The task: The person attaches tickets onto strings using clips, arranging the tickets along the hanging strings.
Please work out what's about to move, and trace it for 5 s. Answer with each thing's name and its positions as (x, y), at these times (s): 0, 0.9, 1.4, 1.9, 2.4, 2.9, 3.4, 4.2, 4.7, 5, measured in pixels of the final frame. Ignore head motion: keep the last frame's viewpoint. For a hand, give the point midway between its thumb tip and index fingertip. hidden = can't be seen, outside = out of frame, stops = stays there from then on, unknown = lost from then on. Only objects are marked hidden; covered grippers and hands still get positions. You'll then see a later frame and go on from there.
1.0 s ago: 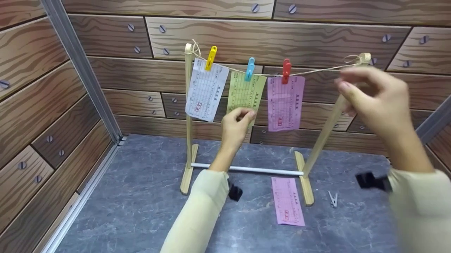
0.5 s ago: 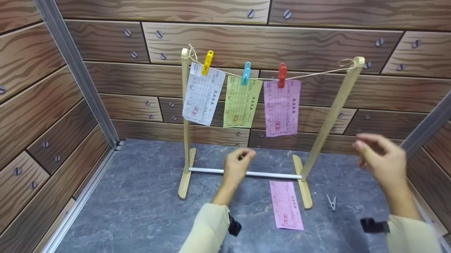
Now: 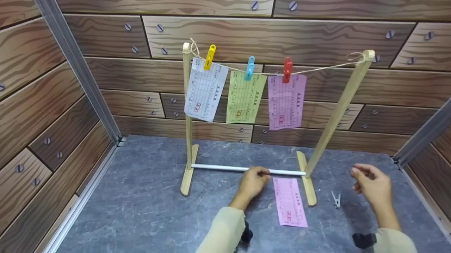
pink paper ticket: (290, 202) (290, 202) (285, 203) (286, 199) (286, 182) (290, 176) (297, 163) (312, 138) (324, 113) (327, 104)
grey clothespin clip: (337, 200) (337, 200) (340, 199) (344, 201) (351, 194) (358, 183) (361, 169) (361, 143) (360, 107) (357, 88)
left hand: (274, 176) (280, 181) (278, 183) (279, 177) (284, 164) (287, 158) (294, 148) (305, 120) (313, 96) (315, 89)
right hand: (354, 169) (341, 196) (344, 197) (349, 197) (354, 190) (362, 180) (365, 167) (365, 143) (363, 110) (359, 90)

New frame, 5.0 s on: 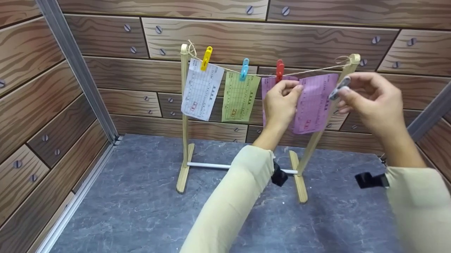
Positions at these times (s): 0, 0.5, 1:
grey clothespin clip: (340, 89) (334, 56) (325, 60)
right hand: (345, 91) (337, 62) (334, 58)

